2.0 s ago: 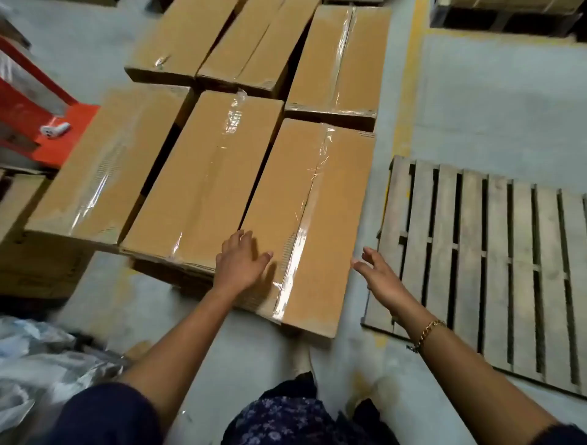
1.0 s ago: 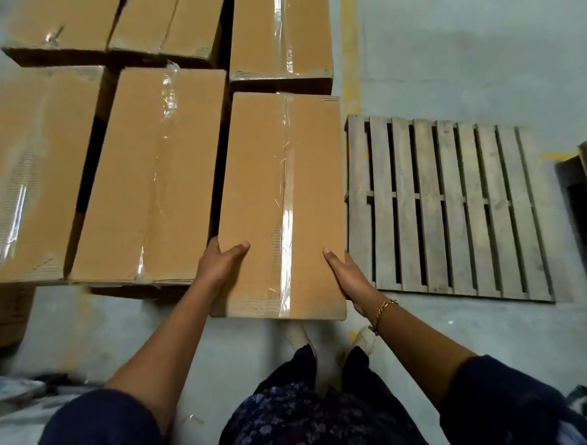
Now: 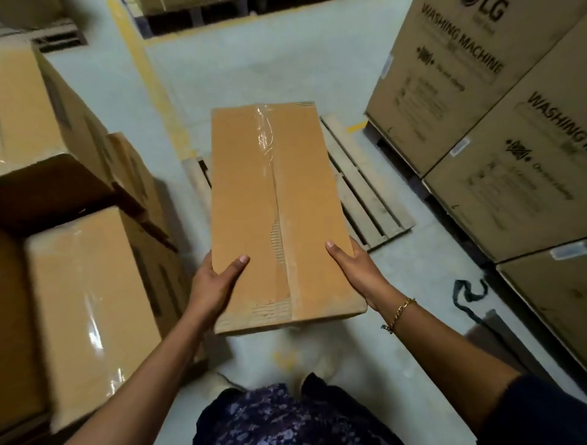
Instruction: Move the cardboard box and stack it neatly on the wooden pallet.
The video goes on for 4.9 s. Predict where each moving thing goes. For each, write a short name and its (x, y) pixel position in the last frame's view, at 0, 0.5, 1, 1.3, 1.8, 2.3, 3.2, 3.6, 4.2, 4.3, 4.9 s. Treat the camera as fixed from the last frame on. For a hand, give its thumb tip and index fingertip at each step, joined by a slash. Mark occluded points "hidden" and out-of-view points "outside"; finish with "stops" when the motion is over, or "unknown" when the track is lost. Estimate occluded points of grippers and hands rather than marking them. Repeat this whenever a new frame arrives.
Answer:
taped brown cardboard box: (277, 213) (412, 181) (436, 136) (435, 126) (423, 123) (393, 119) (353, 128) (351, 128) (348, 128) (347, 127) (348, 121)
left hand: (244, 256)/(232, 251) (385, 207)/(361, 202) (426, 147)/(394, 155) (432, 136)/(403, 144) (432, 133)/(408, 146) (395, 130)/(376, 136) (353, 141)/(341, 146) (352, 146)/(341, 153) (351, 147)/(341, 156) (352, 146)/(341, 154) (350, 138)/(340, 146)
right hand: (327, 239)/(334, 234) (465, 202)/(455, 205) (478, 146)/(470, 155) (473, 133)/(465, 140) (455, 123)/(448, 128) (421, 122)/(417, 128) (374, 137)/(374, 134) (379, 140)/(376, 145) (378, 143)/(375, 150) (377, 143)/(375, 150) (376, 135)/(372, 145)

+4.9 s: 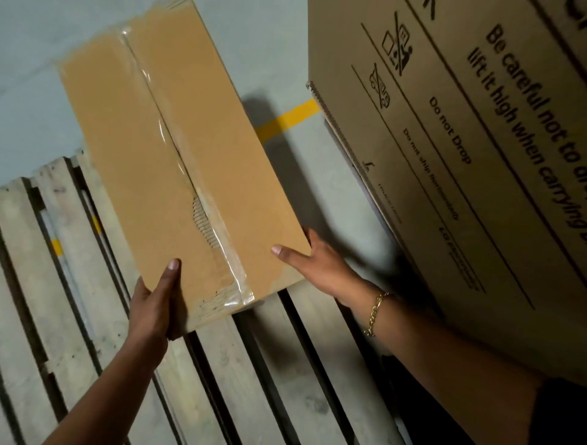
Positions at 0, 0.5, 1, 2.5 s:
left hand: (170, 261)/(165, 262) (175, 267)/(174, 274) (172, 277)/(177, 284) (177, 266)/(187, 276)
right hand: (269, 245)/(294, 229) (329, 237)/(329, 236) (284, 277)/(307, 249) (299, 234)/(306, 224)

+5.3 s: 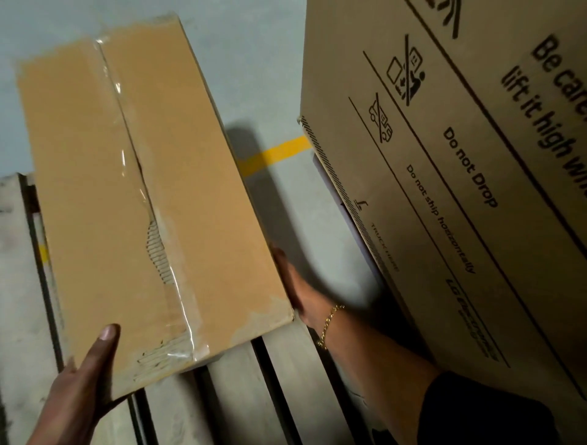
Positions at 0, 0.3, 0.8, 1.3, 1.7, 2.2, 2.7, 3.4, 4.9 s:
taped brown cardboard box: (150, 204) (163, 211) (178, 186) (185, 179) (203, 196) stops
left hand: (92, 333)/(87, 343) (111, 316)/(109, 325) (104, 329)/(104, 320) (70, 358)/(85, 343) unknown
right hand: (266, 246)/(255, 264) (269, 248)/(261, 266) (249, 261)/(262, 240) (244, 259)/(281, 232) outside/(160, 435) unknown

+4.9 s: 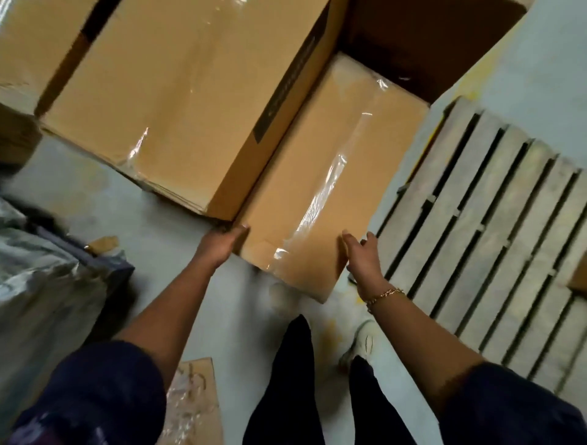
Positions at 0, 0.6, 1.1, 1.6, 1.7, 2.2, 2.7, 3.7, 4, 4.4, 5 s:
taped brown cardboard box: (328, 174) (337, 176) (379, 226) (529, 300) (557, 312) outside (571, 279) (575, 259) (583, 263) outside outside
left hand: (248, 224)/(233, 226) (290, 217)/(276, 206) (361, 266)/(336, 253) (562, 361)/(517, 336) outside/(547, 347) outside outside/(563, 298) (582, 307)/(558, 282) (562, 324)/(570, 297) (558, 308)/(557, 278) (567, 285)/(567, 258)
right hand: (342, 227)/(366, 231) (353, 239)/(358, 239) (431, 292)/(434, 284) outside outside outside outside outside outside outside outside

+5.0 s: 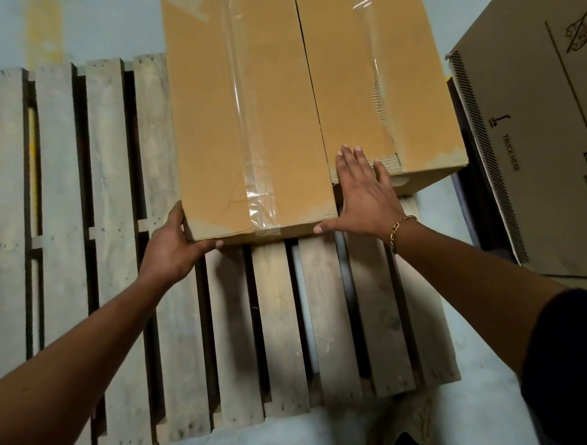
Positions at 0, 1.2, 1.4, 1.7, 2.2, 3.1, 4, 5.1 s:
taped brown cardboard box: (248, 110) (242, 94) stops
left hand: (221, 241)/(190, 199) (218, 204)/(191, 178) (218, 201)/(191, 172) (217, 206)/(187, 172) (201, 216)/(164, 176) unknown
right hand: (311, 227)/(340, 150) (312, 191)/(333, 155) (313, 187)/(332, 153) (314, 192)/(332, 151) (306, 215)/(323, 163) outside unknown

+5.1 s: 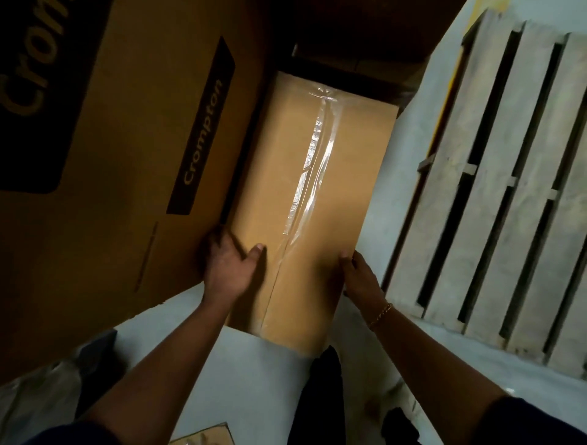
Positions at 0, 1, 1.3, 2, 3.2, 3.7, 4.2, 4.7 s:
taped brown cardboard box: (301, 211) (435, 277) (522, 251) outside outside outside outside outside
left hand: (260, 244)/(222, 225) (420, 315)/(387, 276) (540, 300)/(503, 258) outside outside outside outside outside
right hand: (343, 248)/(341, 247) (537, 325)/(528, 307) outside outside outside outside outside outside

